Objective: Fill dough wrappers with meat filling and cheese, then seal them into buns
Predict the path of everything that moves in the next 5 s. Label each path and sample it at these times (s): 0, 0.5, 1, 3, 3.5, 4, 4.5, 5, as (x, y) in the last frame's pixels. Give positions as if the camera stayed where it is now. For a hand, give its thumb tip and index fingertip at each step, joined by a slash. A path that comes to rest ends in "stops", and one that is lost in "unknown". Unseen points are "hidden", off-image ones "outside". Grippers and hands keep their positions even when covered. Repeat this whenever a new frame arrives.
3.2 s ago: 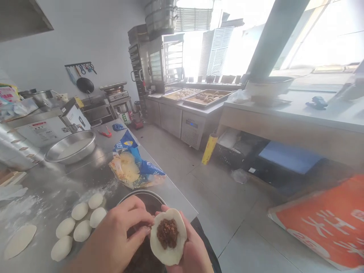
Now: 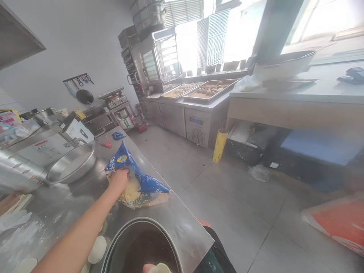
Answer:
round dough wrapper: hidden (154, 265) outside hidden hidden outside outside outside
left hand: (132, 174)/(129, 173) (126, 177)/(126, 176) outside unknown

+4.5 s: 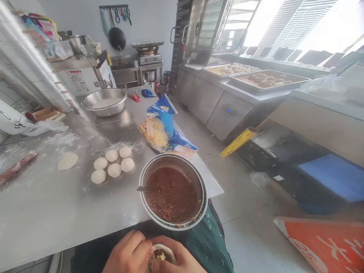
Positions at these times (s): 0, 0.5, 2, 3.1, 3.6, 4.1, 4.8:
left hand: (147, 247)/(150, 253) (149, 246)/(155, 244) (150, 248)/(158, 241) (150, 244)/(156, 246) (149, 243)/(156, 241) (150, 245)/(158, 238) (151, 245)/(158, 243)
right hand: (152, 267)/(150, 254) (148, 257)/(152, 254) (151, 259)/(154, 254) (153, 250)/(149, 250) (153, 246)/(146, 245) (155, 249)/(149, 248) (162, 223)/(151, 245)

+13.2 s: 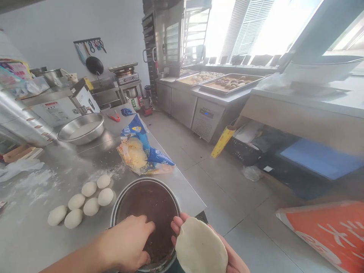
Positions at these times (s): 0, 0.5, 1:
left hand: (146, 258)/(149, 242) (151, 256)/(156, 247) (147, 252)/(156, 249)

